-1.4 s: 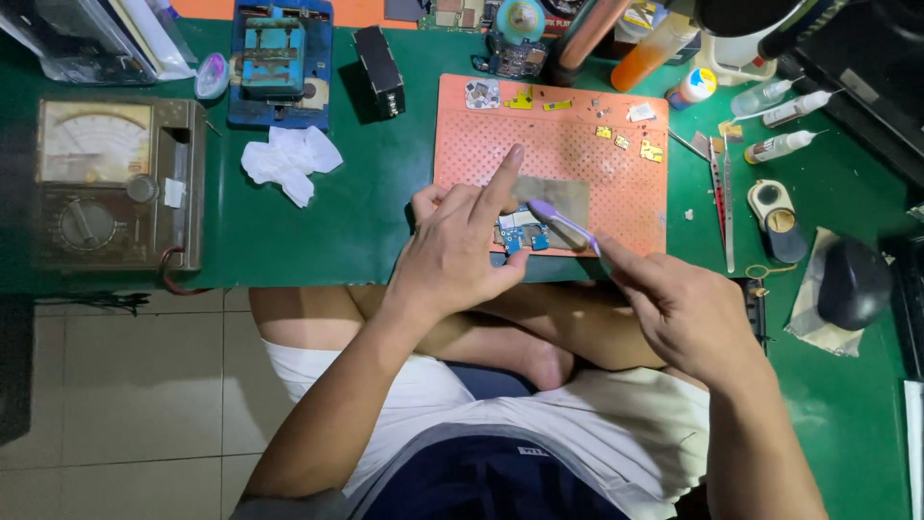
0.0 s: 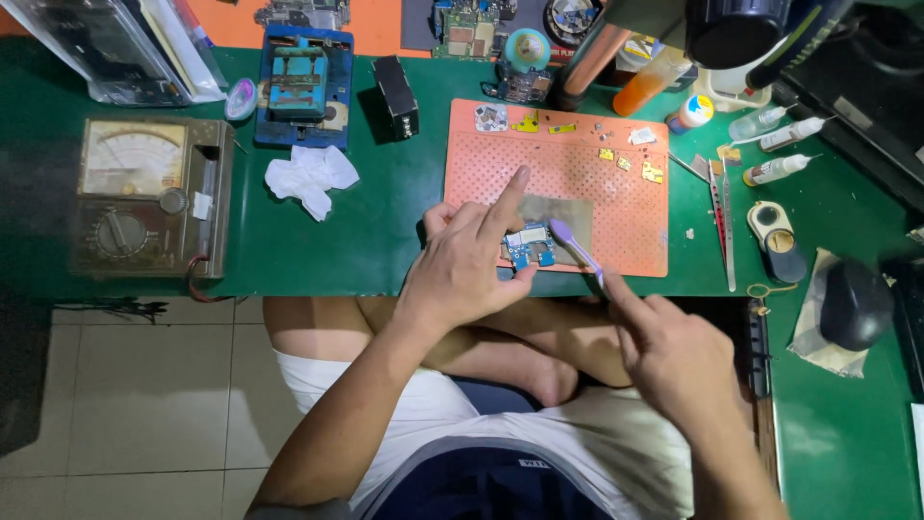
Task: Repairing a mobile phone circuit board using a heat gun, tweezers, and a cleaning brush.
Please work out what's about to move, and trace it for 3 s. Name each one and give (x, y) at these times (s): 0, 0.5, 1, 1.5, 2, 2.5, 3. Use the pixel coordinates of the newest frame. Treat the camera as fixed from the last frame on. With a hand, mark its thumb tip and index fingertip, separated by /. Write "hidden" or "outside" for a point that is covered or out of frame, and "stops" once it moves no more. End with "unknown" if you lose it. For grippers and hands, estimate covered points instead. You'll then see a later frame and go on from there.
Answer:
purple and white toothbrush: (586, 259) (571, 281) (662, 281) (570, 265) (567, 262) (569, 260) (654, 288)
small blue circuit board: (528, 247) (532, 249) (550, 245) (547, 237) (549, 240) (553, 238) (551, 229)
left hand: (527, 268)/(523, 176) (536, 270)/(526, 179) (540, 268)/(533, 198) (543, 264)/(529, 176) (550, 268)/(549, 165) (554, 268)/(557, 160) (543, 255)/(541, 164)
right hand: (613, 318)/(600, 274) (581, 348)/(584, 286) (661, 351)/(672, 301) (572, 339)/(584, 281) (569, 336)/(578, 279) (566, 336)/(579, 278) (690, 346)/(669, 304)

